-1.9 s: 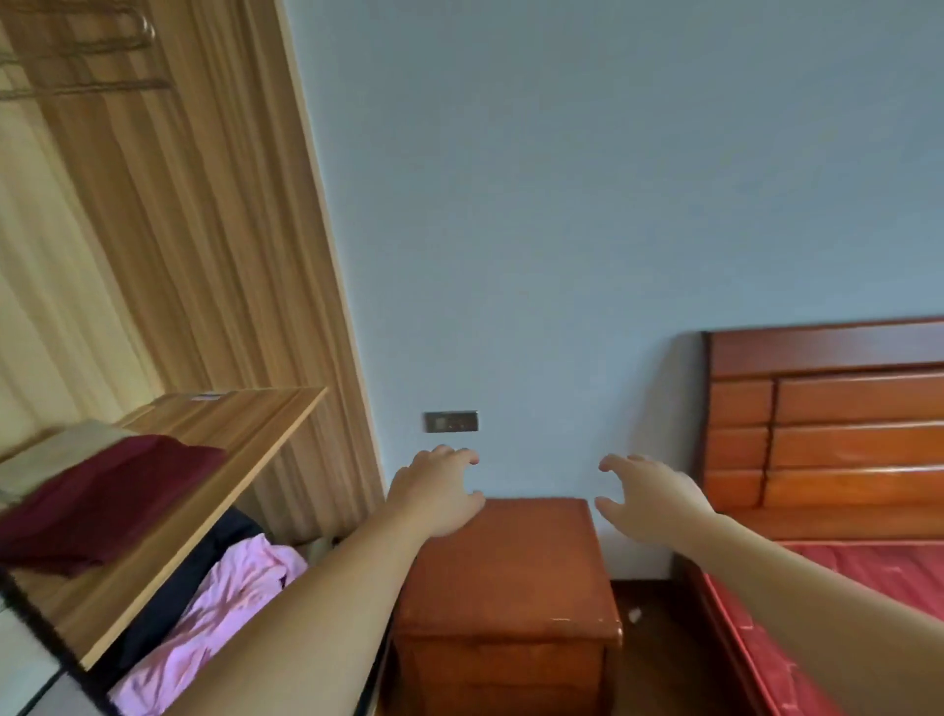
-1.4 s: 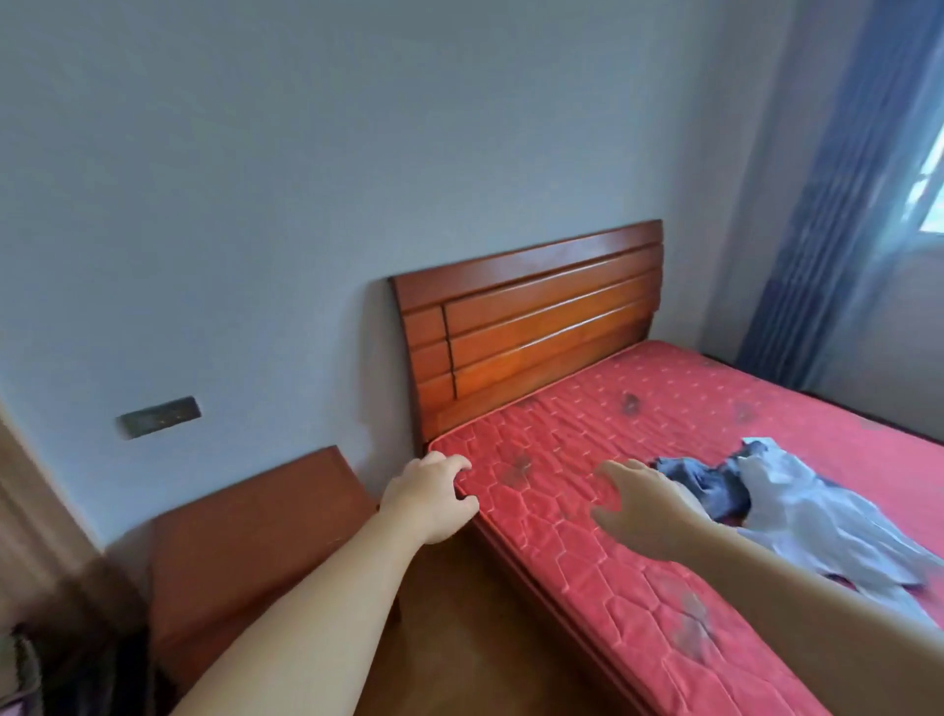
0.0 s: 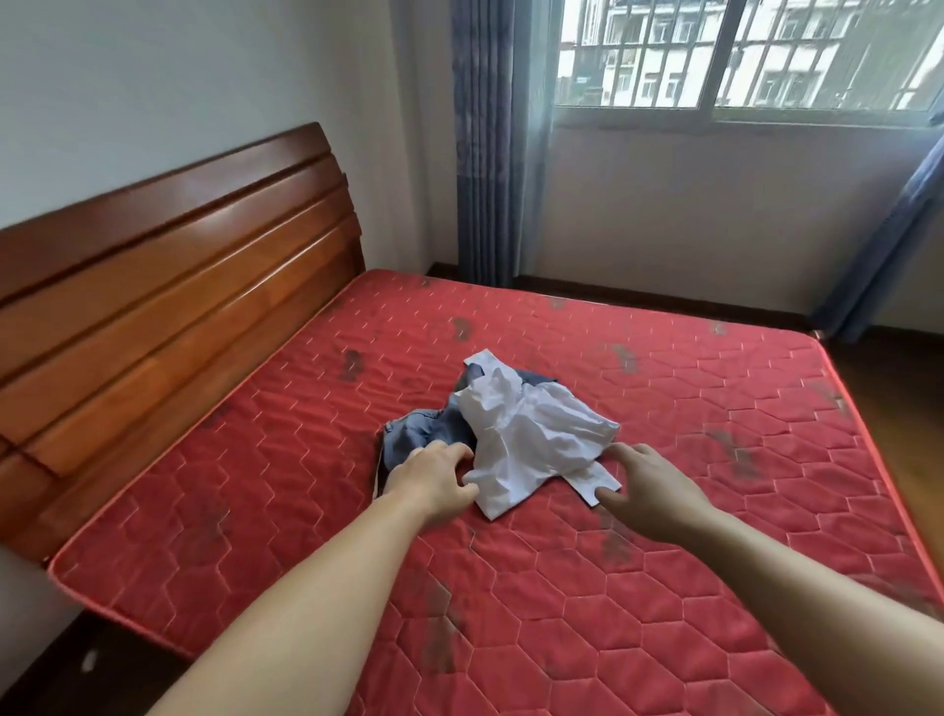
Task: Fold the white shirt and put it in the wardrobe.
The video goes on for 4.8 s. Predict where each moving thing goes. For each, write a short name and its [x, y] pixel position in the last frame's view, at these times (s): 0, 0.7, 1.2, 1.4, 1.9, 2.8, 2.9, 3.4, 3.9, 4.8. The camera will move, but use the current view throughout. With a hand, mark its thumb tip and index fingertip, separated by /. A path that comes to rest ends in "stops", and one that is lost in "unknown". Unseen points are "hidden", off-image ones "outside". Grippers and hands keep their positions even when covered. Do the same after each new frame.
white long-sleeved shirt: [531, 433] [531, 433] [526, 430] [522, 425] [530, 466] [533, 523] [533, 524] [525, 519] [543, 509] [626, 333]
left hand: [477, 482]/[472, 451] [495, 467]/[481, 448] [498, 494]/[491, 493] [497, 469]/[488, 476] [532, 529]/[534, 522] [548, 564]/[548, 564] [549, 578]/[549, 577] [562, 533]/[552, 560] [596, 523]/[596, 527] [609, 173]/[618, 179]
right hand: [596, 487]/[596, 448] [532, 465]/[545, 459] [510, 481]/[513, 483] [502, 490]/[501, 488] [549, 479]/[549, 507] [577, 561]/[588, 537] [578, 591]/[569, 561] [536, 568]/[547, 569] [585, 491]/[585, 509] [757, 245]/[737, 266]

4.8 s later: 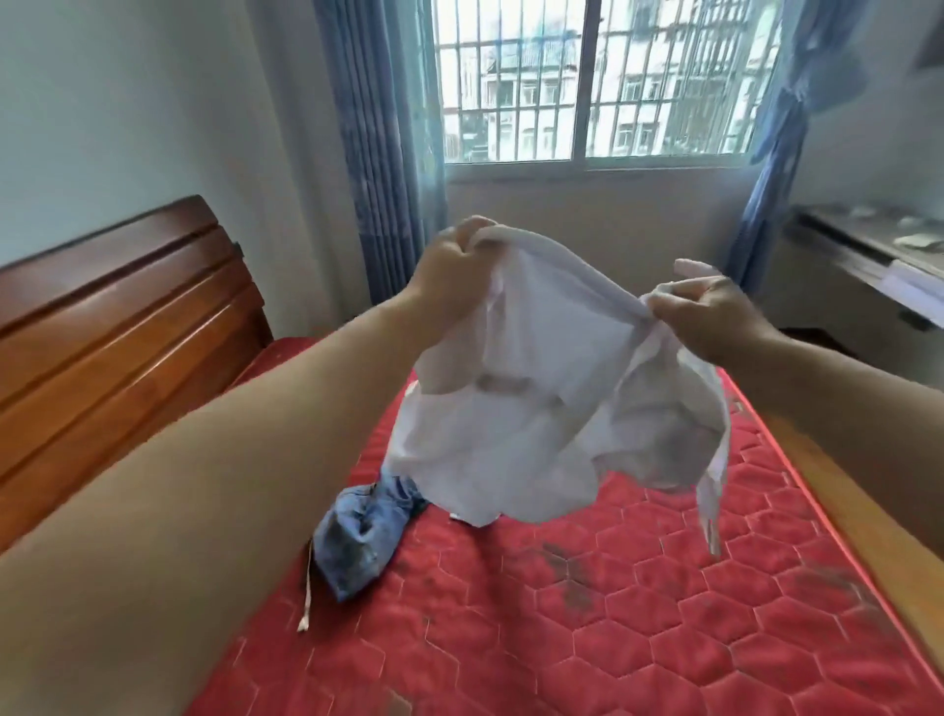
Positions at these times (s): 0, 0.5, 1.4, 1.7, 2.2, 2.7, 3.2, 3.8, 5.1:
white long-sleeved shirt: [546, 391] [643, 449] [684, 486] [670, 491] [676, 473] [693, 508] [611, 485] [634, 485] [692, 505]
left hand: [499, 247]/[509, 254] [656, 330]/[637, 315] [608, 300]/[643, 303] [636, 256]/[637, 296] [531, 348]/[542, 350] [609, 257]/[631, 256] [619, 239]/[645, 240] [614, 240]/[621, 247] [555, 309]/[586, 324]
right hand: [648, 301]/[635, 321] [661, 201]/[672, 233] [685, 434]/[639, 389] [705, 268]/[700, 313] [750, 220]/[769, 225] [753, 355]/[716, 352] [672, 372]/[685, 370] [673, 353]/[699, 354] [833, 327]/[832, 337]

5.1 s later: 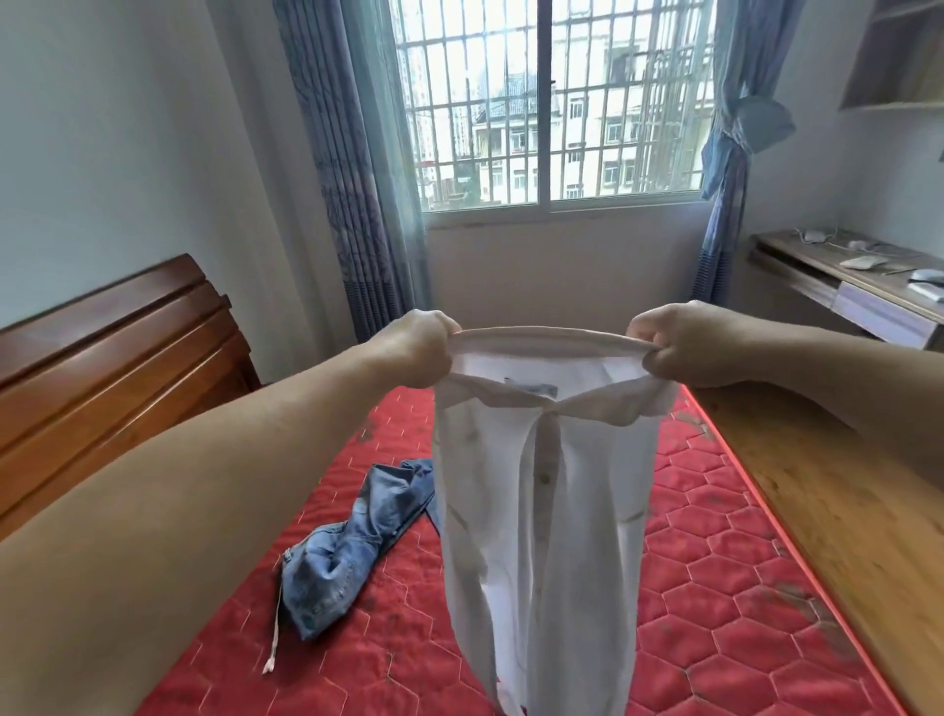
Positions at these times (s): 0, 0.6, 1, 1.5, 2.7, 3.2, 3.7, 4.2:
white long-sleeved shirt: [546, 517] [535, 531] [479, 556] [488, 495] [586, 510] [569, 404] [601, 411] [616, 449]
left hand: [430, 353]/[459, 364] [485, 437]/[496, 417] [498, 404]/[498, 402] [423, 348]/[414, 358] [515, 357]/[514, 368] [588, 271]/[597, 312] [584, 335]/[609, 307] [574, 419]/[580, 380]
right hand: [656, 358]/[652, 366] [681, 450]/[664, 430] [605, 521]/[571, 423] [565, 391]/[566, 395] [630, 371]/[625, 382] [560, 298]/[555, 313] [605, 308]/[635, 305] [627, 303]/[625, 282]

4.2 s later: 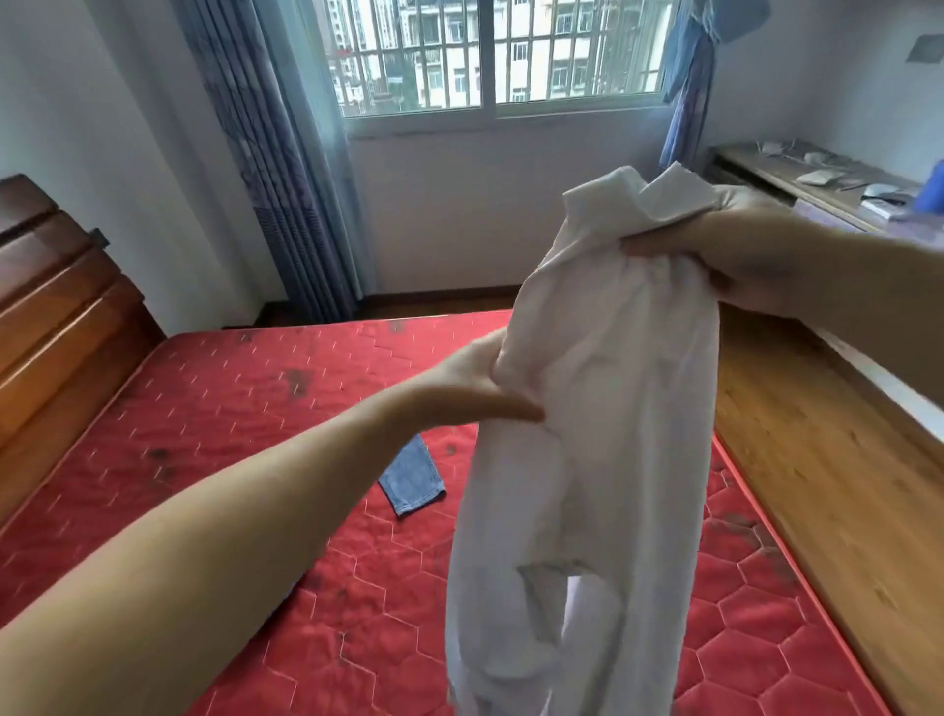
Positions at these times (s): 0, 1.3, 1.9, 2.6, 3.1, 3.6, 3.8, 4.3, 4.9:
white long-sleeved shirt: [597, 458] [537, 284] [549, 560] [551, 536] [552, 523] [558, 523] [551, 502] stops
left hand: [539, 413]/[547, 356] [452, 282]/[448, 297] [492, 631]/[492, 619] [550, 516]/[543, 527] [547, 487]/[545, 501] [536, 475]/[532, 454] [534, 474]/[531, 453] stops
right hand: [616, 251]/[614, 217] [607, 285]/[601, 278] outside/[592, 709] [557, 554]/[560, 531] [549, 475]/[557, 484] [559, 446]/[564, 451] [547, 432]/[554, 442] [533, 430]/[535, 439] [537, 414]/[541, 407]

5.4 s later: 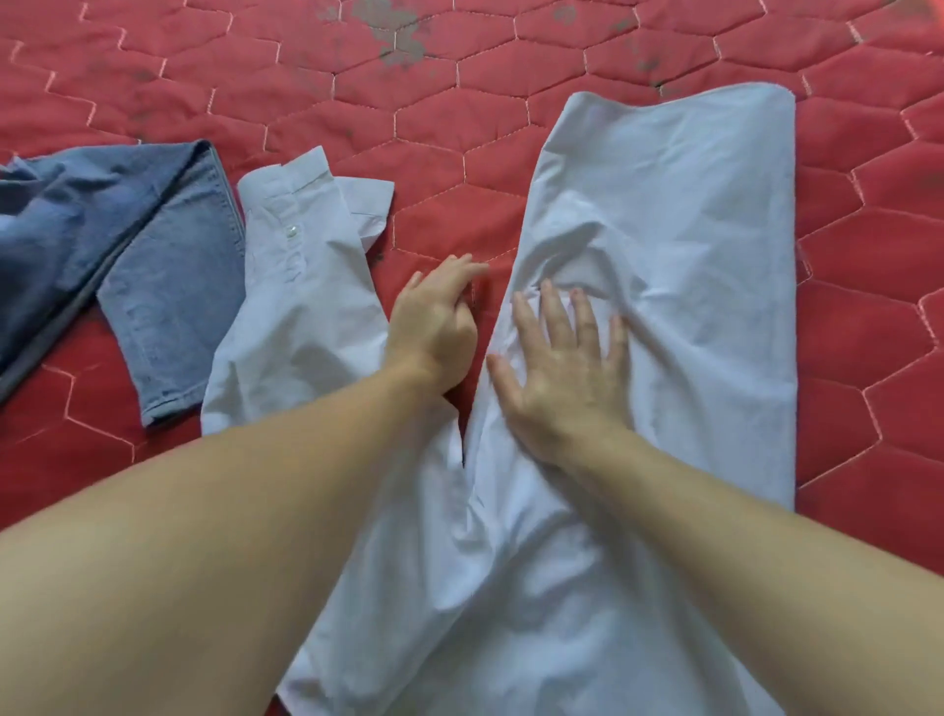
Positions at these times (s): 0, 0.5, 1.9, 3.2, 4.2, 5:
white long-sleeved shirt: [568, 435] [519, 470] [617, 436] [634, 402] [633, 513] [634, 595]
left hand: [456, 298]/[488, 263] [280, 394]/[248, 395] [472, 406]/[484, 354] [456, 391]/[461, 361] [442, 512]/[459, 447] outside
right hand: [494, 353]/[519, 293] [363, 409]/[371, 337] [638, 252]/[645, 283] [706, 155]/[699, 112] [460, 563]/[480, 478] outside

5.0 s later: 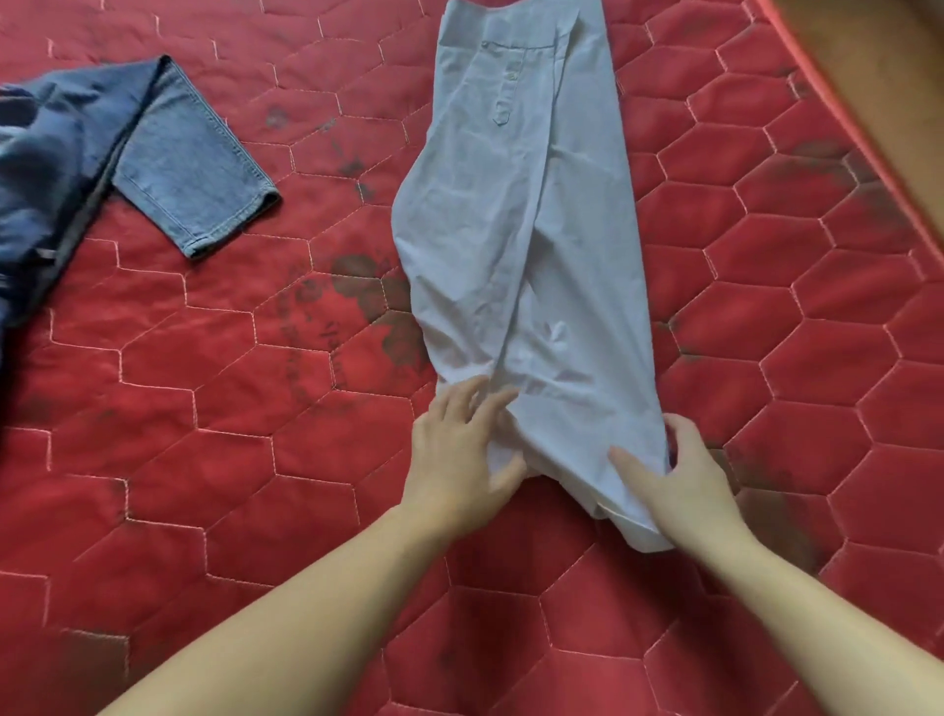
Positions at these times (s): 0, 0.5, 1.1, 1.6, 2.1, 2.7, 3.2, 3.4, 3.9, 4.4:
white long-sleeved shirt: [531, 266] [530, 279] [532, 202] [518, 182] [523, 183] [522, 163] [524, 158] [523, 153] [529, 146] [532, 156]
left hand: [523, 454]/[514, 389] [497, 435]/[499, 430] [428, 268]/[420, 301] [436, 229]/[439, 260] [415, 185]/[395, 191] [415, 235]/[413, 216] [411, 265]/[416, 277] [409, 255]/[416, 238] [495, 250]/[485, 292] [441, 273]/[439, 310]
right hand: [614, 444]/[643, 423] [653, 435]/[628, 405] [603, 263]/[595, 272] [559, 180]/[564, 226] [592, 206]/[592, 224] [534, 178]/[548, 151] [454, 225]/[451, 224] [469, 243]/[472, 242] [474, 247]/[486, 245] [455, 252]/[434, 219]

